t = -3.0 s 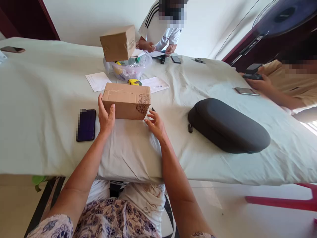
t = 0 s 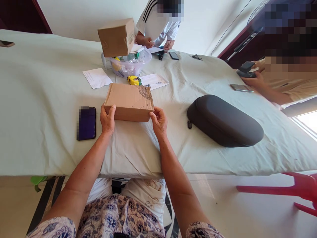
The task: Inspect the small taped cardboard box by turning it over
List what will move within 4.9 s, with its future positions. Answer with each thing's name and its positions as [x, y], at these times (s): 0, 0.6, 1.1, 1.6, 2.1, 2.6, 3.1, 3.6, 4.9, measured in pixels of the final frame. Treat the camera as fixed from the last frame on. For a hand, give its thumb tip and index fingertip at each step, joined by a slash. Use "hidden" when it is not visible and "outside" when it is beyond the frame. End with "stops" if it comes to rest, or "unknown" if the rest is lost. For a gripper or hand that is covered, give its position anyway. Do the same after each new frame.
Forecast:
small taped cardboard box with black scribble: [129, 102] [127, 97] [146, 97] [136, 93] [133, 91] [129, 90] [132, 91] stops
left hand: [113, 104]/[110, 103] [105, 103]/[107, 103] [123, 108]/[121, 102] [121, 107]/[121, 107] [120, 107]/[121, 109] [120, 108]/[125, 112] [126, 111]/[123, 110] [131, 113]/[124, 109] [122, 109]/[122, 104]
right hand: [150, 112]/[151, 109] [153, 112]/[152, 107] [168, 110]/[174, 99] [142, 116]/[142, 106] [135, 123]/[142, 105] [139, 120]/[143, 106] [141, 121]/[145, 108] [140, 122]/[146, 108] [152, 111]/[151, 110]

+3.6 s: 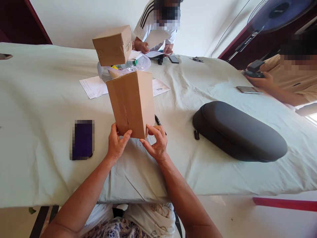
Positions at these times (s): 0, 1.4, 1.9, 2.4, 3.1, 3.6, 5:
small taped cardboard box with black scribble: [131, 104] [131, 103] [134, 104] [139, 114] [145, 118] [126, 106] [132, 101]
left hand: [130, 129]/[123, 123] [120, 125]/[120, 117] [118, 127]/[118, 114] unknown
right hand: [141, 138]/[147, 124] [154, 125]/[153, 123] [152, 128]/[154, 128] [160, 126]/[158, 129] [174, 125]/[161, 117] [150, 128]/[147, 117] [149, 130]/[146, 125]

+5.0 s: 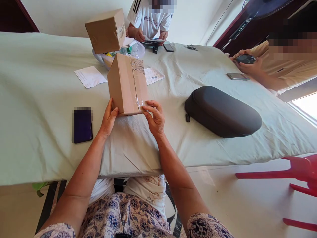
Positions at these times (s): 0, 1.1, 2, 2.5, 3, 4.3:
small taped cardboard box with black scribble: [127, 85] [130, 93] [129, 97] [119, 92] [117, 93] [122, 94]
left hand: [117, 107]/[113, 96] [122, 114]/[109, 94] [132, 120]/[119, 98] [127, 116]/[125, 102] [123, 113]/[118, 101] [126, 114]/[124, 103]
right hand: [144, 112]/[141, 108] [154, 106]/[153, 104] [134, 115]/[147, 104] [133, 116]/[138, 108] [133, 115]/[138, 121] [144, 108]/[143, 108]

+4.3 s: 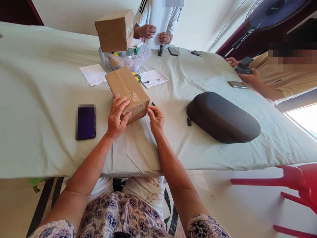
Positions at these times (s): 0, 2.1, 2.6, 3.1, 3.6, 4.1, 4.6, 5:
right hand: [148, 108]/[147, 109] [153, 109]/[151, 107] [132, 109]/[133, 101] [135, 121]/[144, 109] [126, 126]/[139, 103] [129, 126]/[136, 112] [128, 125]/[132, 116] [126, 126]/[129, 122]

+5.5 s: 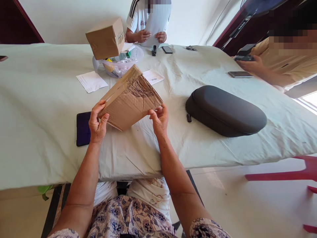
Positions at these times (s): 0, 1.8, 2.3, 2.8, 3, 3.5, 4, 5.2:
small taped cardboard box with black scribble: [130, 99] [140, 110] [138, 108] [123, 96] [122, 99] [119, 98] [122, 91] [123, 107]
left hand: [109, 115]/[106, 106] [108, 111]/[112, 113] [108, 111]/[111, 115] [98, 109]/[103, 112] [94, 109]/[99, 110] [93, 110]/[97, 110] [95, 113]/[93, 105] [106, 113]/[101, 104]
right hand: [150, 110]/[155, 102] [173, 108]/[153, 98] [166, 107]/[153, 102] [138, 122]/[133, 117] [135, 122]/[132, 118] [132, 124]/[131, 118] [148, 110]/[145, 108] [147, 111]/[146, 112]

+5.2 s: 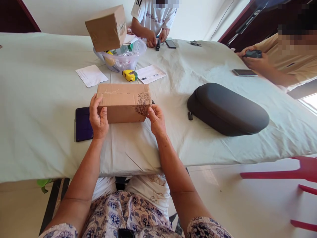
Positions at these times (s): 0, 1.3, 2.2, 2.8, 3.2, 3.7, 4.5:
black marker pen: [154, 103] hidden hidden [154, 108] [168, 101] [149, 122] [163, 115]
right hand: [148, 107]/[147, 108] [135, 107]/[148, 95] [134, 107]/[147, 95] [154, 111]/[153, 104] [168, 106]/[165, 97] [144, 121]/[144, 118] [159, 114]/[157, 113]

